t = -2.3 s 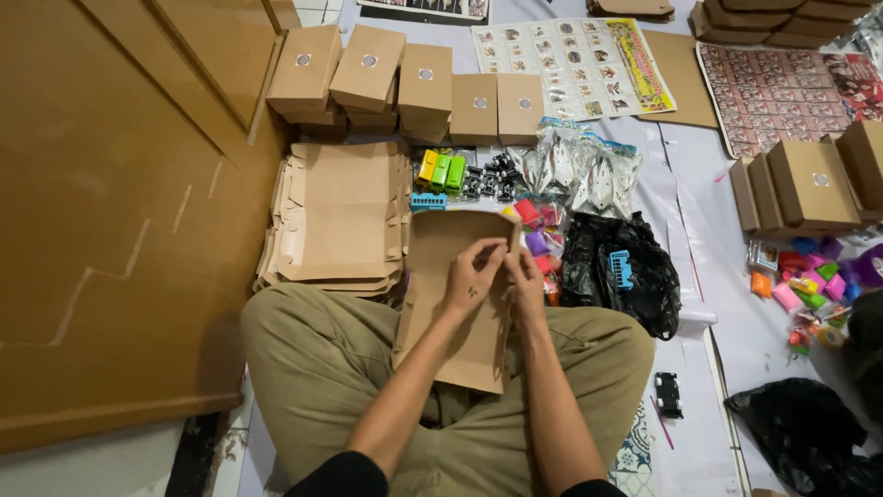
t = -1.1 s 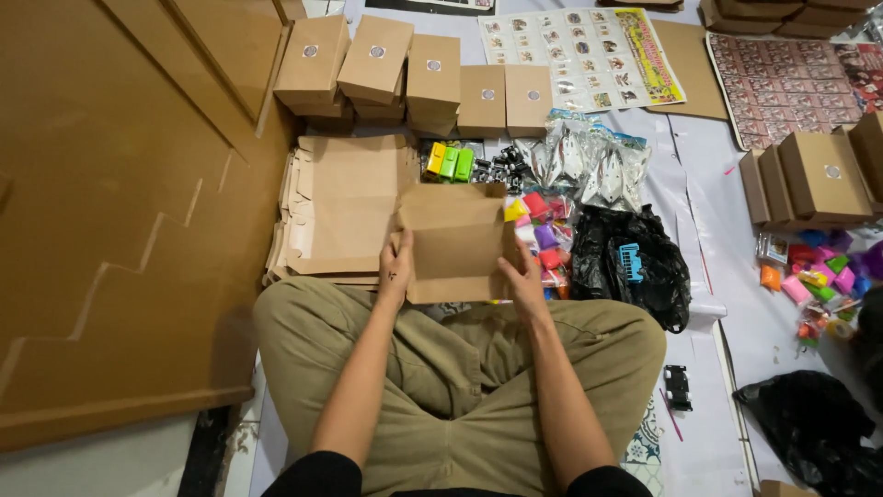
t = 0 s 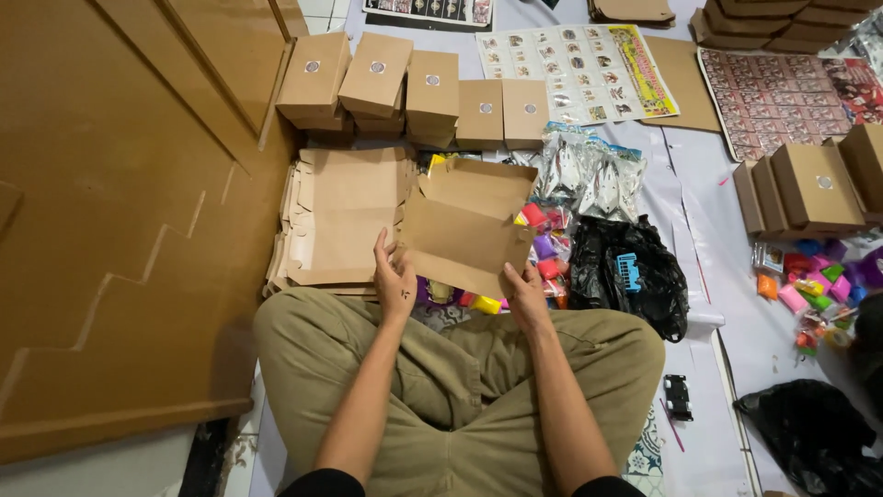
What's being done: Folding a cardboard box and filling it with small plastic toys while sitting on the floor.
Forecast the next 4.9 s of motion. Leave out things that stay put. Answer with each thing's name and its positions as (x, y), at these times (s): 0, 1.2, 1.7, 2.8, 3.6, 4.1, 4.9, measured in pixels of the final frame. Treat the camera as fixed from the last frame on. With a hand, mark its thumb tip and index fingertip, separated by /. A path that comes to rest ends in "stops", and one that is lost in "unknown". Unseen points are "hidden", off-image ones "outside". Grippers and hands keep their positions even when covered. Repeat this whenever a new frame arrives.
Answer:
brown folding cardboard box: (466, 226) (446, 232) (458, 231) stops
left hand: (405, 256)/(384, 228) (479, 270)/(472, 269) (491, 270)/(490, 270) (493, 269)/(496, 264) stops
right hand: (507, 264)/(510, 251) (488, 274)/(495, 267) (495, 268)/(504, 264) (499, 264)/(510, 261) stops

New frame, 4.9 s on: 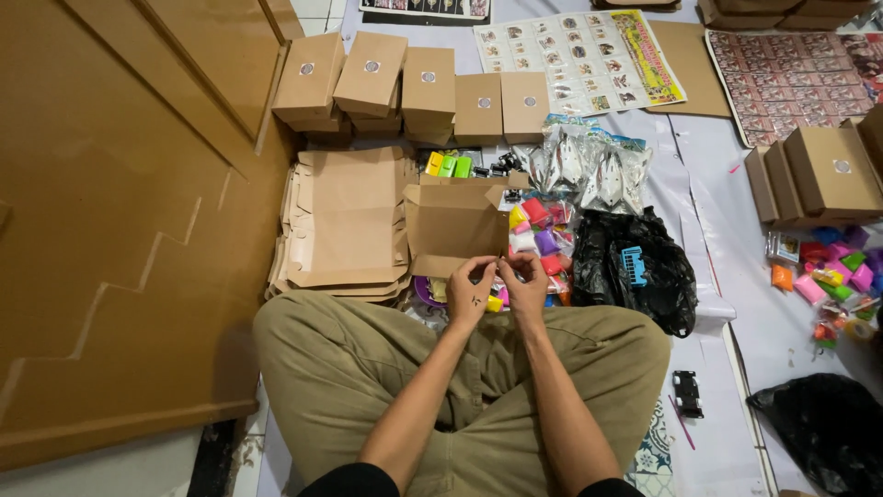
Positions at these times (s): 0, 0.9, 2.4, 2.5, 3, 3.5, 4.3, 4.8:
brown folding cardboard box: (458, 225) (452, 227) (446, 229) (443, 232) (438, 239) (440, 234) (463, 240) (466, 232)
left hand: (493, 267)/(495, 262) (490, 266)/(491, 263) (497, 266)/(495, 258) (497, 266)/(495, 257) (495, 261)/(497, 255) (493, 259)/(489, 245) (465, 270)/(467, 251) (430, 254)/(414, 251)
right hand: (500, 261)/(512, 257) (493, 265)/(507, 258) (500, 259)/(505, 259) (500, 260)/(503, 260) (505, 255)/(507, 257) (499, 257)/(499, 261) (518, 255)/(526, 252) (523, 258)/(530, 247)

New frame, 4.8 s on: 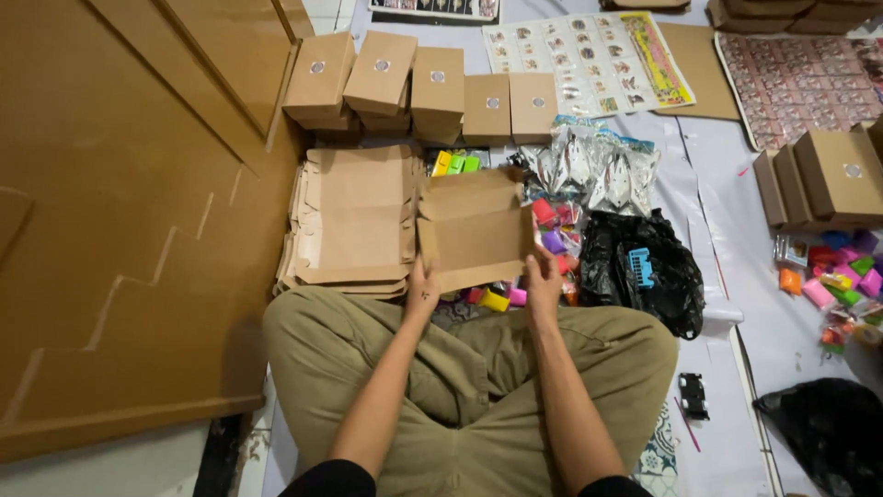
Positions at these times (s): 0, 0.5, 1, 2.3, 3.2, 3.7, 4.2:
brown folding cardboard box: (475, 229) (476, 227) (464, 202) (468, 213) stops
left hand: (439, 251)/(423, 248) (433, 250)/(422, 249) (451, 246)/(433, 247) (460, 265)/(453, 275) (466, 262)/(455, 260) stops
right hand: (531, 256)/(539, 245) (460, 283)/(468, 257) (461, 281)/(458, 278) (481, 271)/(483, 269) (471, 271)/(470, 264) stops

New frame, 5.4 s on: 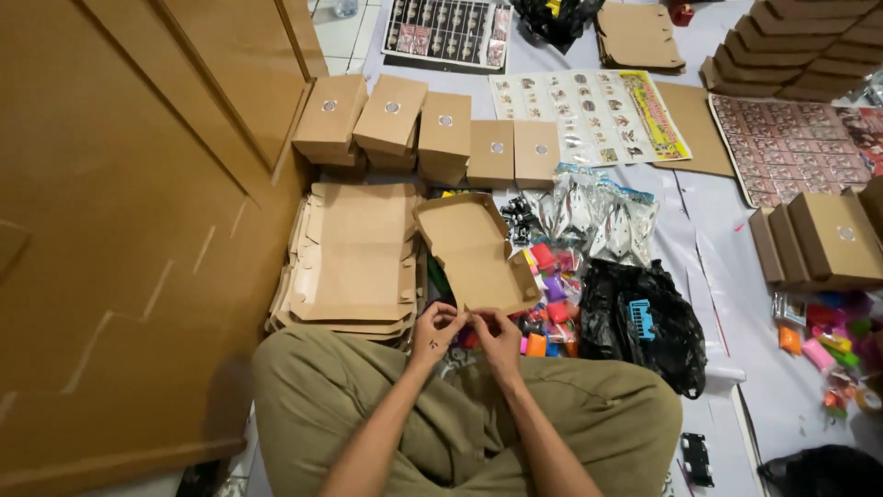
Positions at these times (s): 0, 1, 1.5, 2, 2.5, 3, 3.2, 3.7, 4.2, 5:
brown folding cardboard box: (475, 254) (485, 256) (485, 258) (491, 262) (488, 266) (484, 287) (495, 292) (474, 299) (480, 300) (466, 289)
left hand: (466, 312)/(456, 311) (459, 309)/(461, 308) (466, 307)/(460, 298) (478, 311)/(466, 292) (465, 307)/(455, 293) (441, 296)/(434, 275) (449, 305)/(447, 282) (426, 265)/(415, 248) (431, 284)/(422, 259) (426, 266)/(406, 260)
right hand: (471, 319)/(472, 313) (473, 316)/(473, 304) (476, 317)/(476, 304) (477, 316)/(480, 307) (462, 330)/(454, 315) (560, 287)/(560, 282) (545, 288)/(546, 278) (524, 300)/(530, 279) (530, 292)/(536, 281) (524, 299)/(520, 280)

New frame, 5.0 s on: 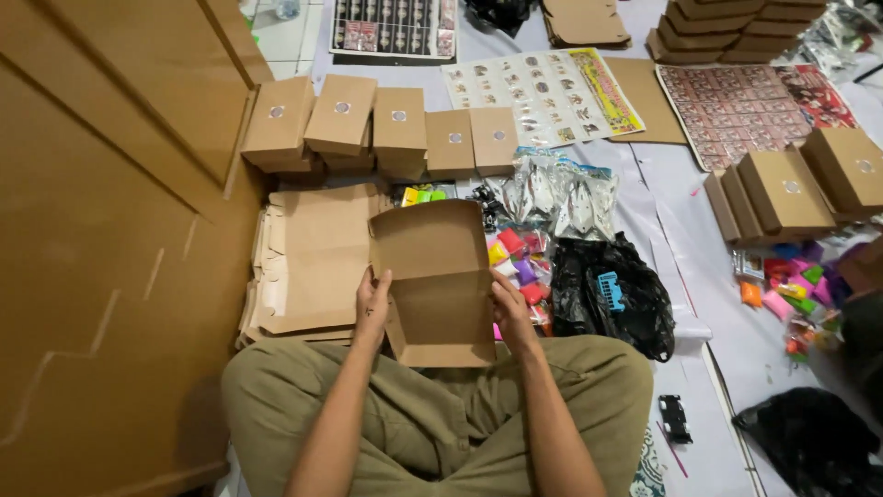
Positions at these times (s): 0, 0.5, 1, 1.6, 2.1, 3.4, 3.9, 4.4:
brown folding cardboard box: (435, 283) (430, 283) (432, 276) (453, 287) (453, 289) (447, 259) (434, 267) (427, 278)
left hand: (391, 264)/(372, 260) (385, 265)/(366, 258) (380, 253)/(360, 253) (451, 296)/(453, 279) (473, 325)/(483, 307) (463, 307)/(470, 299) (471, 309)/(473, 298) (459, 312)/(460, 307)
right hand: (493, 287)/(489, 268) (492, 282)/(491, 261) (492, 281)/(491, 269) (498, 273)/(498, 265) (493, 278)/(504, 272) (486, 284)/(491, 267) (485, 291)/(486, 277) (470, 302)/(471, 295)

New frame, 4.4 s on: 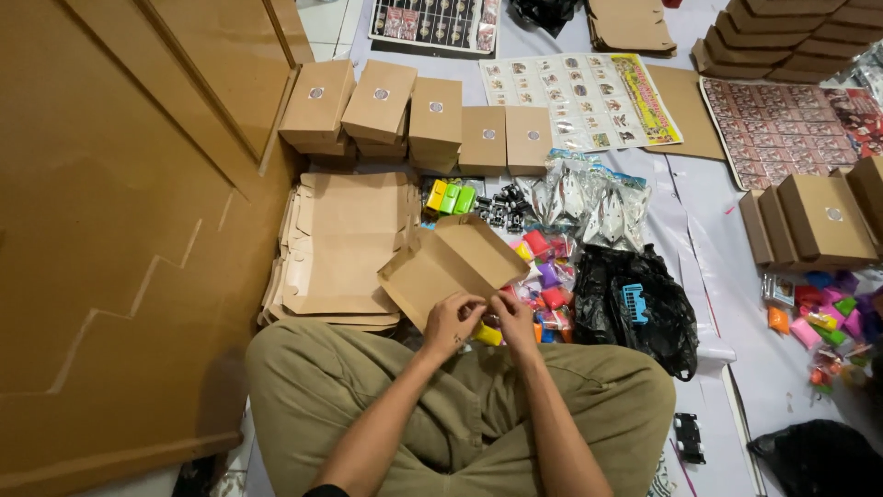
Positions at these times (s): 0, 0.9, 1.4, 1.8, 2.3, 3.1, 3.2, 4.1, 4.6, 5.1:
brown folding cardboard box: (451, 271) (432, 265) (431, 270) (432, 272) (427, 279) (429, 279) (429, 275) (442, 270) stops
left hand: (482, 307)/(483, 302) (486, 303)/(481, 300) (479, 292)/(474, 288) (476, 282)/(476, 288) (485, 285)/(476, 289) (467, 270)/(468, 272) (472, 276)/(473, 277) (484, 297)/(481, 296) (484, 300)/(482, 296) (483, 306)/(483, 301)
right hand: (491, 299)/(492, 292) (491, 292)/(490, 289) (485, 296)/(486, 292) (484, 295)/(485, 283) (473, 310)/(481, 285) (480, 303)/(487, 298) (483, 298)/(489, 296) stops

